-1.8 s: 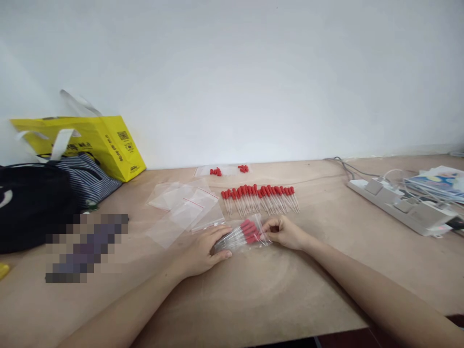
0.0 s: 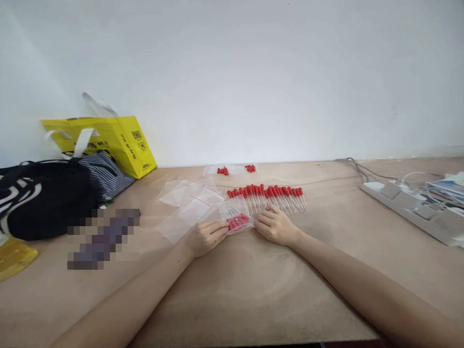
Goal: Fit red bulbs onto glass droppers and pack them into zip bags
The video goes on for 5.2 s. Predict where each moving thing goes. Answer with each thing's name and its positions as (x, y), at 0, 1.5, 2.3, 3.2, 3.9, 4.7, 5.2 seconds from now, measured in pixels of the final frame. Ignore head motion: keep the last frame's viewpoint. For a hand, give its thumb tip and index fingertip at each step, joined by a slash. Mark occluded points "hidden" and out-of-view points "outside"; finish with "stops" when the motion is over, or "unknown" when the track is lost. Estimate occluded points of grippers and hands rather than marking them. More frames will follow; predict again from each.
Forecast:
clear zip bag of red-bulb droppers: (236, 217) (240, 213) (239, 214) (238, 217) (252, 210) (315, 196) (312, 196)
clear zip bag: (202, 206) (202, 206) (202, 206) (202, 206) (207, 204) (208, 211) (232, 233)
left hand: (227, 233)/(231, 233) (229, 227)/(234, 227) (227, 225)/(223, 228) (235, 232)/(238, 233) (213, 212)/(212, 202) (201, 210)/(201, 212) (244, 245)/(243, 240)
right hand: (257, 223)/(259, 228) (258, 225)/(257, 230) (253, 226)/(254, 229) (249, 229)/(248, 223) (263, 212)/(268, 201) (319, 195)/(325, 189) (284, 202)/(283, 202)

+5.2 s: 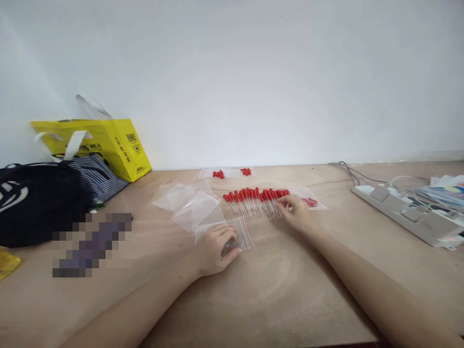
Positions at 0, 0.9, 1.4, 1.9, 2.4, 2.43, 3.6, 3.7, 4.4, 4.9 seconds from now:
clear zip bag: (226, 237) (233, 242) (235, 241) (233, 241) (235, 240) (233, 241) (235, 240) (234, 241) stops
glass dropper with red bulb: hidden hidden hidden (245, 199) (252, 192) (254, 190) (238, 239) (237, 240) (233, 241) (233, 241)
left hand: (238, 249)/(238, 244) (238, 259)/(239, 226) (236, 257)/(234, 227) (233, 258)/(234, 229) (234, 256)/(235, 229) (234, 256)/(235, 228) (231, 252)/(232, 223) (226, 254)/(228, 225) (221, 258)/(226, 233) (221, 259)/(225, 234)
right hand: (279, 205)/(278, 206) (258, 283)/(240, 260) (254, 225)/(254, 228) (234, 192)/(238, 191) (252, 178)/(253, 180) (256, 177)/(256, 178) (250, 239)/(250, 238) (250, 238)/(248, 238) (236, 191)/(237, 194) (231, 190)/(232, 191)

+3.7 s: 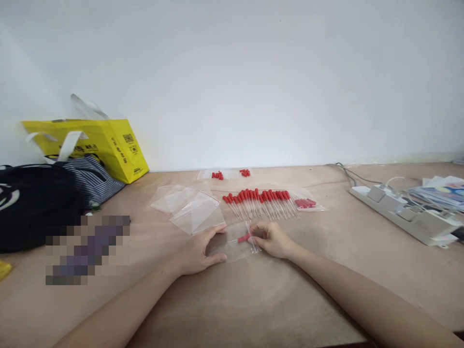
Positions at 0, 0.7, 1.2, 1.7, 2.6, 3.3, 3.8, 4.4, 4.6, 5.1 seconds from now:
glass dropper with red bulb: hidden hidden (234, 202) (254, 196) (271, 223) (246, 242) (235, 246) (234, 247) (235, 247) (237, 244)
glass dropper with red bulb: hidden hidden hidden hidden (238, 207) (238, 207) (238, 207) (236, 206) (234, 202) (271, 218)
left hand: (227, 256)/(228, 227) (222, 260)/(226, 235) (222, 261)/(225, 236) (222, 260)/(225, 235) (221, 259)/(226, 233) (222, 261)/(226, 233) (221, 262)/(226, 234) (219, 264)/(225, 234) (220, 264)/(225, 235) (224, 262)/(228, 234)
right hand: (251, 240)/(248, 239) (235, 193)/(237, 195) (230, 191)/(231, 193) (260, 179)/(258, 180) (284, 205)/(281, 209) (257, 240)/(253, 236) (252, 226)/(253, 229) (226, 205)/(226, 202) (231, 200)/(232, 192) (272, 211)/(278, 205)

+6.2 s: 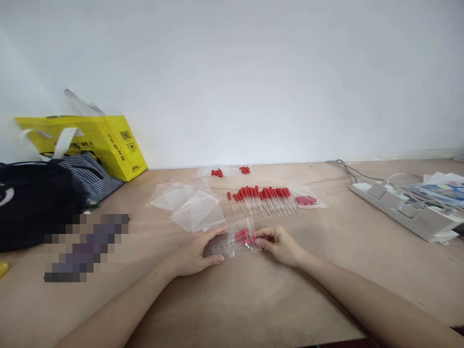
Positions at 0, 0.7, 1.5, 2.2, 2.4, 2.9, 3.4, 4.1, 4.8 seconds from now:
glass dropper with red bulb: (231, 203) (231, 203) (275, 212) (268, 227) (256, 235) (247, 242) (241, 242) hidden hidden
glass dropper with red bulb: hidden hidden hidden hidden hidden hidden hidden (264, 198) (268, 189)
right hand: (254, 241)/(251, 242) (240, 203)/(239, 202) (276, 202)/(288, 185) (273, 221)/(272, 218) (266, 234)/(261, 231) (259, 244)/(259, 245) (257, 243)/(259, 242) (260, 193)/(260, 193) (275, 173)/(274, 179)

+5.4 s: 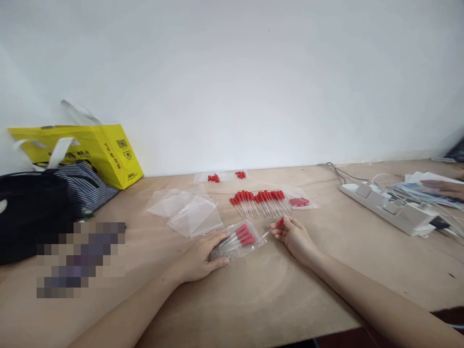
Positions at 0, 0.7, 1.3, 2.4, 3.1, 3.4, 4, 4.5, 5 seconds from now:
clear zip bag: (237, 242) (236, 239) (235, 239) (236, 242) (236, 244) (238, 244) (238, 238) (231, 233) (228, 226)
glass dropper with red bulb: (271, 230) (258, 233) (250, 241) (243, 247) (244, 252) (242, 252) (236, 246) hidden hidden
left hand: (228, 260)/(232, 234) (228, 261)/(232, 233) (229, 260)/(233, 233) (229, 260)/(234, 234) (230, 260)/(234, 234) (229, 264)/(233, 236) (218, 238)/(220, 227) (226, 257)/(228, 248) (220, 240)/(222, 244)
right hand: (282, 214)/(282, 223) (271, 224)/(270, 224) (261, 239)/(258, 236) (259, 248)/(260, 240) (254, 253)/(259, 244) (262, 252)/(257, 242) (269, 235)/(262, 228) (249, 236)/(253, 241) (248, 241)/(247, 237)

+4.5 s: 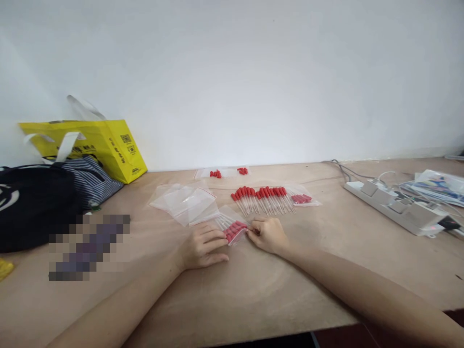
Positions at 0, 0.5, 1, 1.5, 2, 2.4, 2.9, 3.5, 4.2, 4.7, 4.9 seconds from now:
clear zip bag: (231, 227) (228, 221) (229, 219) (230, 218) (229, 220) (229, 220) (229, 218) (235, 224) (302, 190) (303, 193) (305, 194)
empty clear zip bag: (194, 206) (194, 206) (194, 206) (194, 206) (194, 206) (194, 206) (194, 206) (194, 206) (198, 206) (205, 214) (207, 210)
left hand: (226, 251)/(228, 242) (219, 234)/(222, 238) (220, 236)/(225, 235) (223, 233)/(227, 233) (232, 234)/(237, 234) (224, 233)/(229, 232) (219, 229)/(214, 233) (228, 240)/(233, 240) (216, 223)/(216, 215) (224, 231)/(225, 221) (211, 220)/(214, 218)
right hand: (249, 231)/(252, 236) (247, 236)/(247, 232) (246, 229)/(248, 232) (245, 229)/(249, 233) (238, 234)/(243, 239) (241, 233)/(242, 236) (247, 229)/(244, 233) (242, 221)/(243, 215) (305, 189)/(309, 185) (287, 193)/(286, 192) (252, 211)/(249, 210)

